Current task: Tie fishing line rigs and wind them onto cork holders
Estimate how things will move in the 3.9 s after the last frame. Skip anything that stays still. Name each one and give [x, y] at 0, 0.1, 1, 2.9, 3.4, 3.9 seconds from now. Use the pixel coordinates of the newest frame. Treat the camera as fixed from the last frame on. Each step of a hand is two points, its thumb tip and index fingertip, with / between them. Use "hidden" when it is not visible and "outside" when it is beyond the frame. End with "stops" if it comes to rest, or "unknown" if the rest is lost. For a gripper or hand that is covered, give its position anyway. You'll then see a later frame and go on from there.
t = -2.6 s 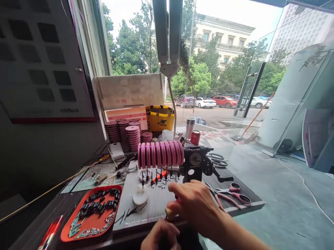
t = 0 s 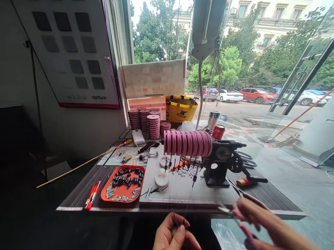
pink-handled scissors: [237, 218] [241, 215] [270, 190] stops

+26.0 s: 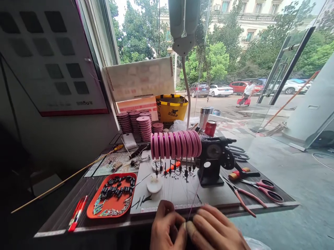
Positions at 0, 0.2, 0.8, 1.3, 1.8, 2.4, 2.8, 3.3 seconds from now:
thin fishing line rig: [188, 217] [174, 208] [172, 194] [198, 219] [200, 217] [188, 202] [187, 199] [187, 197]
left hand: [188, 221]/[188, 230] [181, 212]/[179, 222] [176, 213]/[187, 220] [193, 223]/[193, 220] [194, 221]/[195, 220] [190, 205]/[190, 215] [188, 202]/[186, 214] [183, 209]/[193, 212]
right hand: [192, 224]/[184, 229] [170, 207]/[177, 216] [173, 190]/[171, 197] [205, 237]/[201, 239] [211, 238]/[200, 238] [187, 196]/[188, 202] [187, 189]/[184, 194] [185, 190]/[186, 192]

